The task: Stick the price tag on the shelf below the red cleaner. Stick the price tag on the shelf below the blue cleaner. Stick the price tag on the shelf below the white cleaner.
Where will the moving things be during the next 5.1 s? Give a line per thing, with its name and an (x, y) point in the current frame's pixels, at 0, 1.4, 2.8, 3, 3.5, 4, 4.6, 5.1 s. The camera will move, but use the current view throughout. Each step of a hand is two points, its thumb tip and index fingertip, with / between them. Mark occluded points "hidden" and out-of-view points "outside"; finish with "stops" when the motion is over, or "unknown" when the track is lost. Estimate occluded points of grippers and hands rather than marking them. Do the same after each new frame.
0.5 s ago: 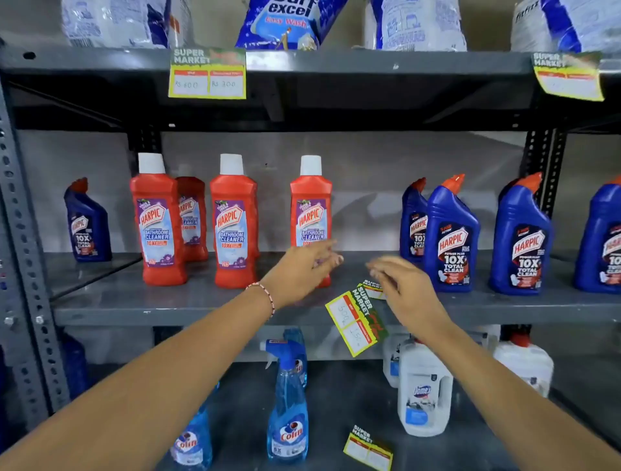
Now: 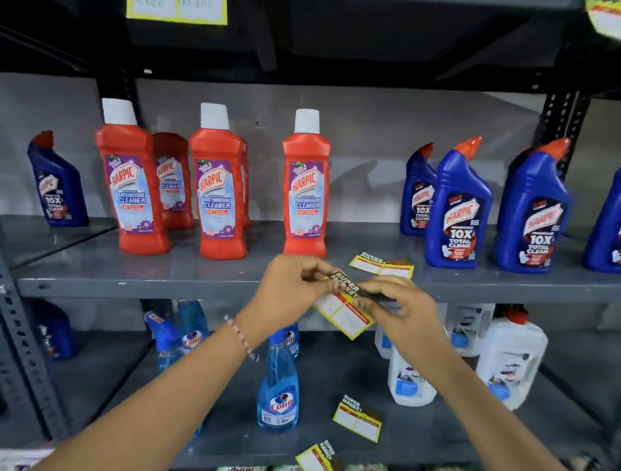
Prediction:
yellow supermarket price tag: (343, 307) (208, 307) stops
yellow supermarket price tag: (381, 266) (373, 264) (547, 305) (541, 305) (535, 304) stops
yellow supermarket price tag: (357, 419) (357, 419) hidden hidden hidden (367, 419) (387, 442) outside
left hand: (339, 289)/(345, 281) (321, 253)/(323, 247) (516, 300)/(525, 304) (519, 299)/(524, 307) (490, 307)/(470, 332) (363, 414)/(363, 408) (377, 431)/(374, 429) (460, 461)/outside
right hand: (358, 303)/(355, 289) (375, 266)/(399, 251) (548, 312)/(566, 282) (545, 310)/(558, 282) (594, 310)/(597, 303) (394, 425)/(391, 419) (403, 431)/(402, 428) (479, 464)/(476, 457)

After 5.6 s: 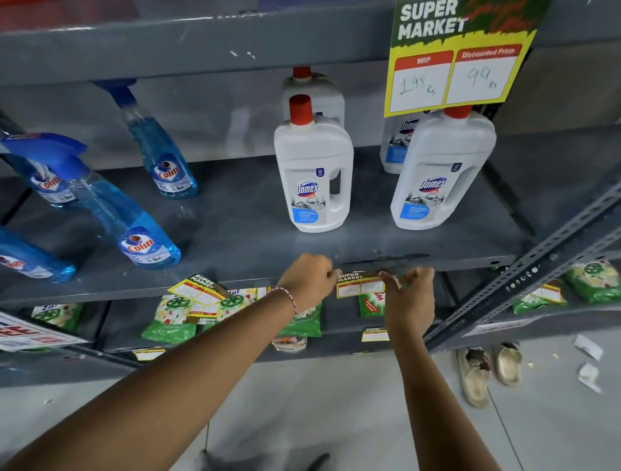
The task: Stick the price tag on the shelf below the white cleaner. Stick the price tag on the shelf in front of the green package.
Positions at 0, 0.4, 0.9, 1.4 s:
yellow supermarket price tag: (198, 288) (203, 290) (138, 319) (55, 317)
left hand: (337, 268)/(321, 285) (202, 291)/(198, 282) (147, 316)/(138, 321) (73, 303)/(69, 324)
right hand: (385, 271)/(407, 279) (283, 283)/(286, 281) (169, 317)/(171, 312) (94, 299)/(97, 296)

